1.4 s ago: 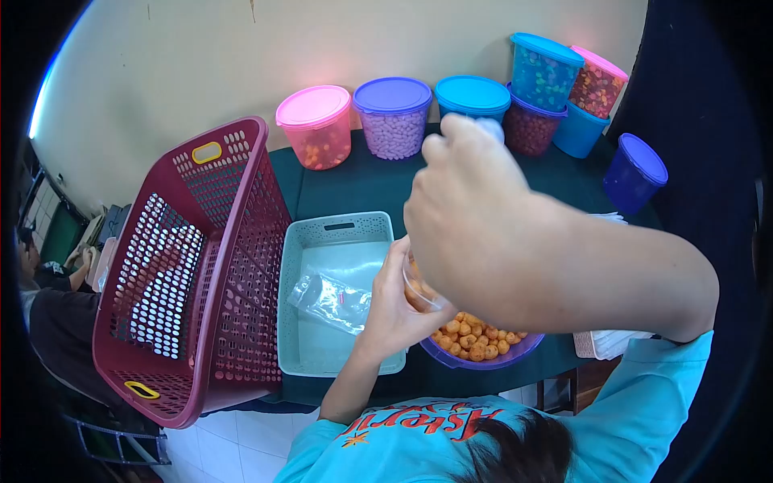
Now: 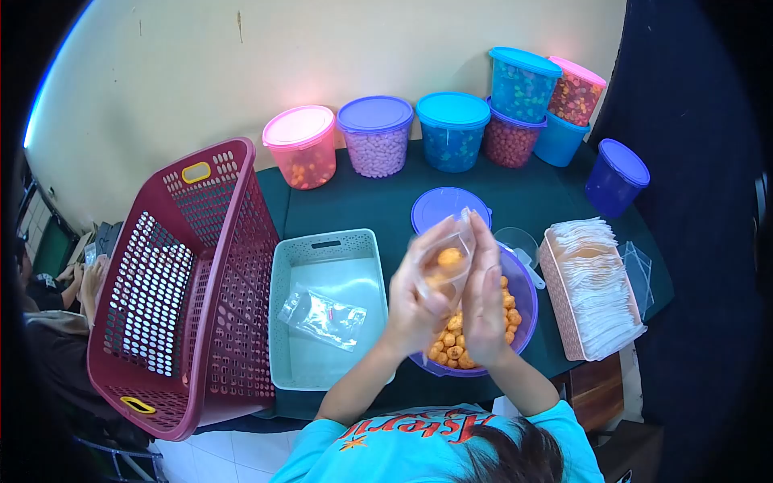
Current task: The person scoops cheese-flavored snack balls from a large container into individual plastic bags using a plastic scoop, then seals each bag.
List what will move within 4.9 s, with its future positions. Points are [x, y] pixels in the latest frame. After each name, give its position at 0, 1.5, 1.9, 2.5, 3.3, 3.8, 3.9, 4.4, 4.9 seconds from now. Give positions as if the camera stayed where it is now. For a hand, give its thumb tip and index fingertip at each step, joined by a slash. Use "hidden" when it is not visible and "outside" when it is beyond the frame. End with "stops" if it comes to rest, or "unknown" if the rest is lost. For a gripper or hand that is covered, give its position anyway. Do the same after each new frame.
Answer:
clear zip bag: [444, 266] [433, 340] [436, 357] [436, 394] [168, 302] [199, 339] stops
left hand: [432, 299]/[440, 220] [412, 324]/[415, 316] [430, 341]/[433, 334] [406, 384]/[407, 378] [149, 417]/[111, 397] [345, 389]/[318, 374] [390, 378]/[374, 364] [462, 357]/[459, 361] [464, 354]/[460, 358]
right hand: [497, 264]/[472, 217] [458, 318]/[452, 313] [447, 338]/[446, 334] [460, 382]/[462, 373] [373, 424]/[357, 400] [415, 408]/[405, 394] [453, 394]/[445, 379] [593, 261]/[593, 254] [627, 256]/[628, 251]

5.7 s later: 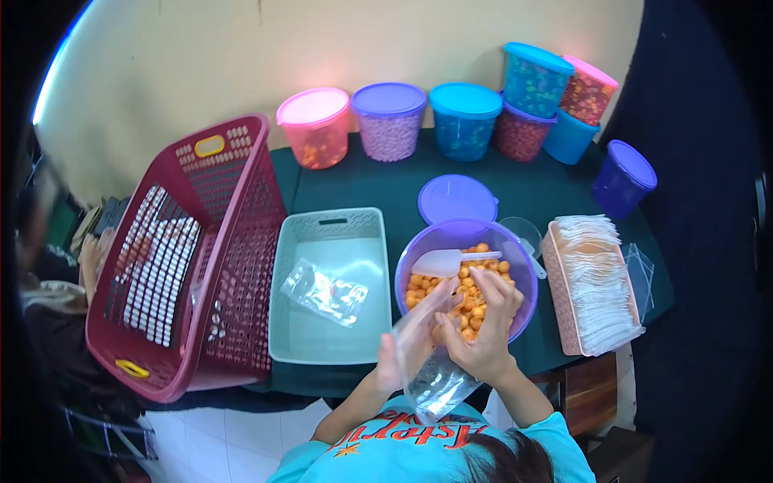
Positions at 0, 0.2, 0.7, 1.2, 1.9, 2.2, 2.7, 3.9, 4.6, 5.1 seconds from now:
translucent plastic scoop: [447, 261] [447, 261] [447, 261] [447, 261] [445, 264] [446, 269] [458, 242] [463, 298] [455, 295] [469, 254]
clear zip bag: [432, 368] [411, 383] [400, 366] [403, 362] [387, 315] [385, 309] [384, 310] [382, 314] [385, 305] [420, 284]
left hand: [381, 334]/[448, 286] [375, 348]/[428, 305] [399, 377]/[436, 314] [401, 408]/[424, 321] [392, 361]/[397, 277] [390, 351]/[393, 275] [389, 351]/[392, 275] [385, 361]/[387, 278] [395, 352]/[386, 267] [443, 317]/[418, 242]
right hand: [445, 317]/[465, 281] [421, 339]/[407, 316] [430, 345]/[430, 340] [444, 367]/[439, 359] [473, 259]/[470, 249] [476, 259]/[472, 253] [482, 232]/[475, 228] [482, 289]/[473, 281] [481, 285]/[474, 272] [508, 240]/[500, 225]

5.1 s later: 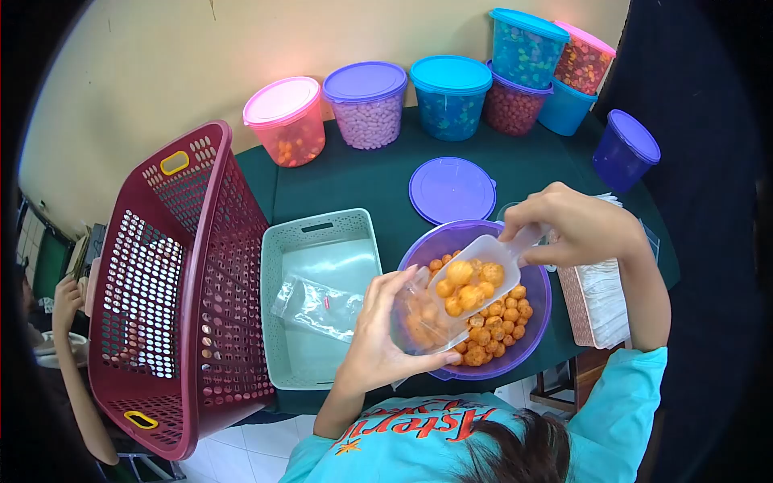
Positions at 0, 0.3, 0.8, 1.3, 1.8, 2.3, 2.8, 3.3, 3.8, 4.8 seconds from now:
translucent plastic scoop: [478, 274] [461, 303] [523, 250] [493, 268] [463, 285] [450, 312] [465, 252] [460, 285] [502, 261] [496, 283]
clear zip bag: [423, 321] [427, 324] [409, 313] [330, 323] [347, 325] [344, 328] [378, 321] [414, 317] [384, 298] [374, 380]
left hand: [453, 354]/[416, 270] [462, 351]/[431, 269] [437, 350]/[395, 260] [257, 331]/[313, 264] [287, 299]/[323, 272] [282, 309]/[323, 277] [391, 365]/[356, 291] [424, 333]/[404, 285] [400, 318]/[367, 274] [385, 409]/[360, 353]
right hand: [527, 261]/[515, 242] [513, 283]/[495, 270] [574, 247]/[561, 227] [526, 264]/[517, 253] [497, 281]/[488, 267] [482, 307]/[475, 293] [511, 254]/[499, 230] [521, 272]/[509, 250] [544, 270]/[536, 247] [404, 394]/[377, 347]

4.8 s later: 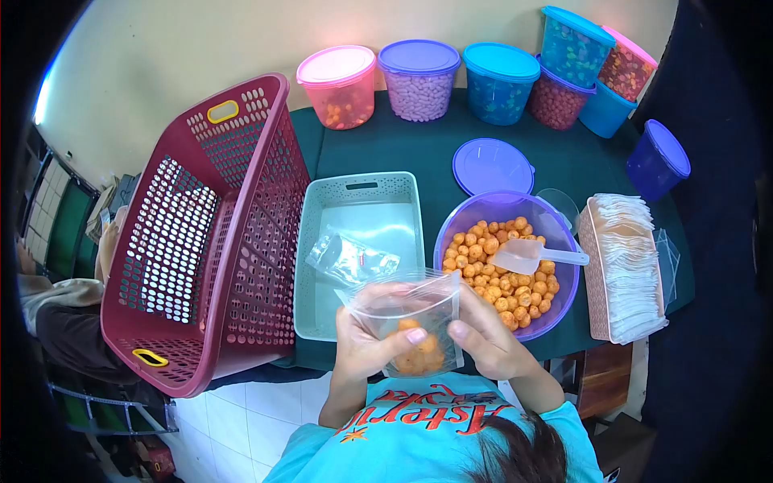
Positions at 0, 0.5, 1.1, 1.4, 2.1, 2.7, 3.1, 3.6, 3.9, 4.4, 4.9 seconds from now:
clear zip bag: [411, 326] [436, 330] [436, 339] [436, 342] [409, 360] [212, 310] stops
clear zip bag: hidden hidden hidden hidden hidden hidden hidden hidden hidden [569, 285] [414, 322]
left hand: [424, 349]/[409, 289] [406, 316]/[414, 307] [422, 324]/[422, 317] [434, 332]/[433, 317] [370, 365]/[377, 357] [177, 347]/[119, 335] [401, 331]/[394, 307] [438, 286]/[439, 274] [431, 293]/[429, 273] [430, 291]/[454, 283] [353, 301]/[469, 279]
right hand: [451, 329]/[425, 286] [466, 312]/[448, 306] [442, 332]/[440, 321] [435, 320]/[442, 289] [436, 351]/[439, 344] [468, 368]/[461, 346] [630, 239]/[629, 235] [624, 245]/[620, 238] [628, 250]/[627, 245] [599, 306]/[611, 287] [450, 302]/[471, 282]

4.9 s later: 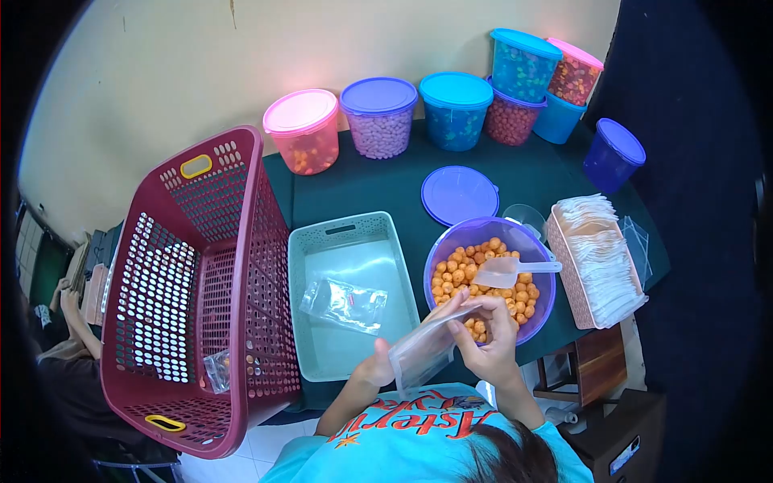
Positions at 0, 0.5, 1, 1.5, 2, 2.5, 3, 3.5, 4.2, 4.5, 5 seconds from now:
translucent plastic scoop: [506, 270] [506, 270] [506, 270] [506, 270] [501, 271] [498, 262] [489, 260] [484, 275] [477, 289] [468, 292] [488, 291]
clear zip bag: [425, 348] [403, 357] [412, 362] [411, 352] [416, 341] [421, 338] [421, 341] [422, 350] [423, 352] [425, 354] [431, 355]
right hand: [451, 325]/[466, 305] [427, 333]/[414, 318] [427, 338]/[427, 330] [446, 360]/[447, 354] [532, 277]/[531, 261] [530, 256]/[520, 250] [505, 266]/[506, 253] [503, 277]/[506, 265] [487, 288]/[495, 290] [484, 286]/[491, 293] [507, 281]/[508, 291]

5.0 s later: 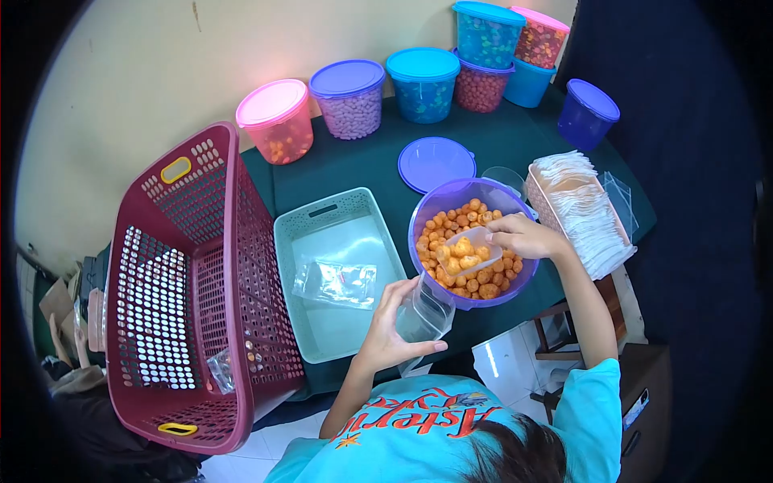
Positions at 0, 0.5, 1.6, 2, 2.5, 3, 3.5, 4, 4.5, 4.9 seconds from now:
translucent plastic scoop: [473, 250] [453, 269] [451, 225] [455, 248] [467, 217] [470, 233] [460, 224] stops
clear zip bag: [424, 316] [427, 313] [369, 289] [375, 291] [416, 273] [418, 273] [396, 265] [369, 266] [331, 283] [343, 278]
left hand: [443, 348]/[419, 279] [459, 315]/[427, 270] [310, 276]/[373, 239] [324, 275]/[384, 247] [443, 300]/[407, 240] [443, 301]/[406, 242] [410, 308]/[381, 233] [376, 293]/[347, 245] [300, 297]/[317, 232] [336, 271]/[329, 249]
right hand: [489, 236]/[493, 247] [480, 248]/[485, 240] [469, 216]/[469, 211] [469, 236]/[477, 238] [482, 194]/[493, 200] [487, 212]/[494, 218] [462, 272]/[447, 222] [409, 288]/[381, 234] [357, 331]/[358, 252] [363, 307]/[368, 254]

